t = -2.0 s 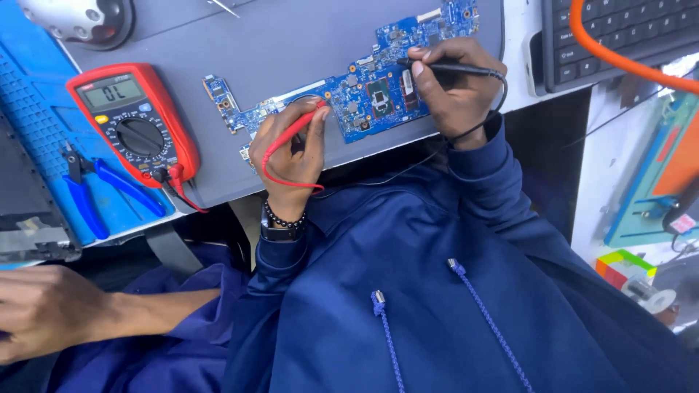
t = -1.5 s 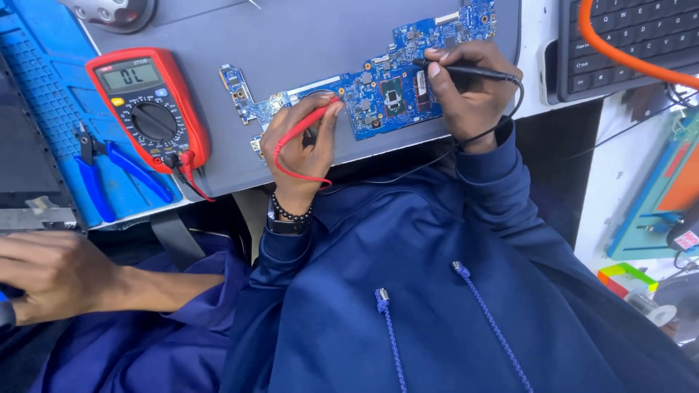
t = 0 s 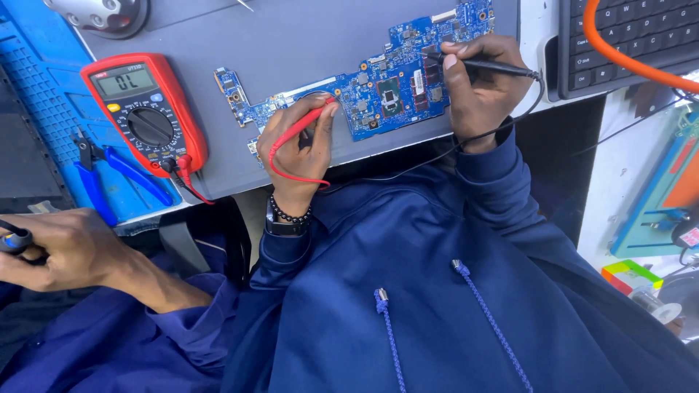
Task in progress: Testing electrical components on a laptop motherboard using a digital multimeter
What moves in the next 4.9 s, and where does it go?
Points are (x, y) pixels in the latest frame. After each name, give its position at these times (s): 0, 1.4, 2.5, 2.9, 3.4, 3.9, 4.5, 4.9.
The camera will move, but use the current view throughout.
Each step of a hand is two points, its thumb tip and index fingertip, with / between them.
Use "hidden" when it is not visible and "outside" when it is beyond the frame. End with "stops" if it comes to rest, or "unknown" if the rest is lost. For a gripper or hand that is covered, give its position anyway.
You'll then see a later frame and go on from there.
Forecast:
black multimeter probe: (484, 64) (504, 45) (511, 41) (511, 41) (528, 50) (500, 71) (478, 31) (473, 39)
right hand: (453, 53)/(465, 52) (473, 30)/(483, 31) (481, 26)/(490, 28) (481, 26)/(490, 27) (500, 36)/(513, 36) (468, 65)/(471, 54) (440, 31)/(443, 19) (434, 28)/(439, 26)

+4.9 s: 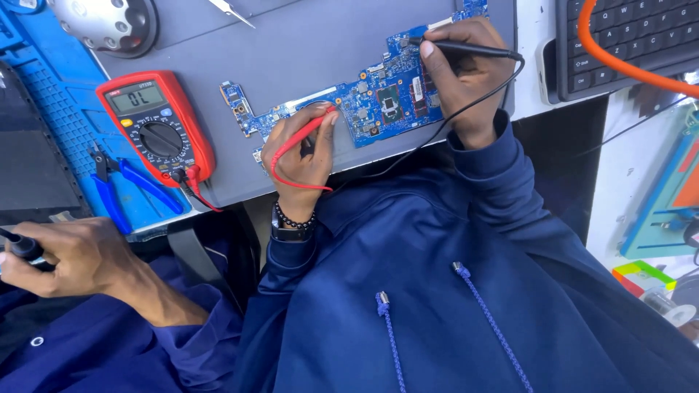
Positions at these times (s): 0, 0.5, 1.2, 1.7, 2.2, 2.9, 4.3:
black multimeter probe: (465, 48) (465, 46) (465, 47) (464, 47) (465, 47) (465, 47) (454, 37)

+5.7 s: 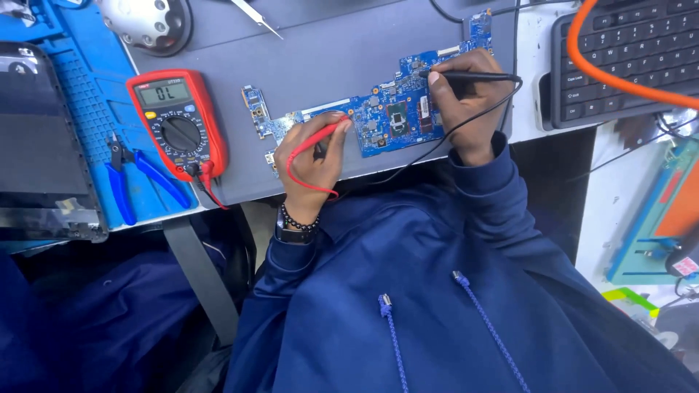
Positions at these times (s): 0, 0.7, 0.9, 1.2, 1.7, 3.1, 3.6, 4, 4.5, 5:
black multimeter probe: (470, 75) (466, 79) (462, 77) (471, 80) (525, 109) (442, 143) stops
right hand: (434, 69)/(437, 69) (432, 72)/(434, 76) (431, 70)/(433, 74) (436, 74)/(439, 78) (488, 109)/(511, 98) (402, 129)/(414, 134) stops

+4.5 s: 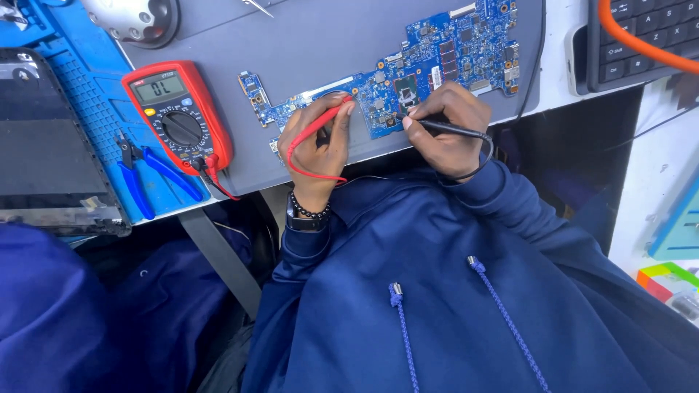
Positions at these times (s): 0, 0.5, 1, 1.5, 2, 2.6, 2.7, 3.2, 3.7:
right hand: (403, 112)/(415, 117) (404, 111)/(414, 115) (406, 112)/(418, 118) (403, 111)/(414, 117) (407, 110)/(417, 116) (406, 109)/(417, 115) (407, 109)/(418, 115) (406, 110)/(422, 114) (405, 107)/(422, 103)

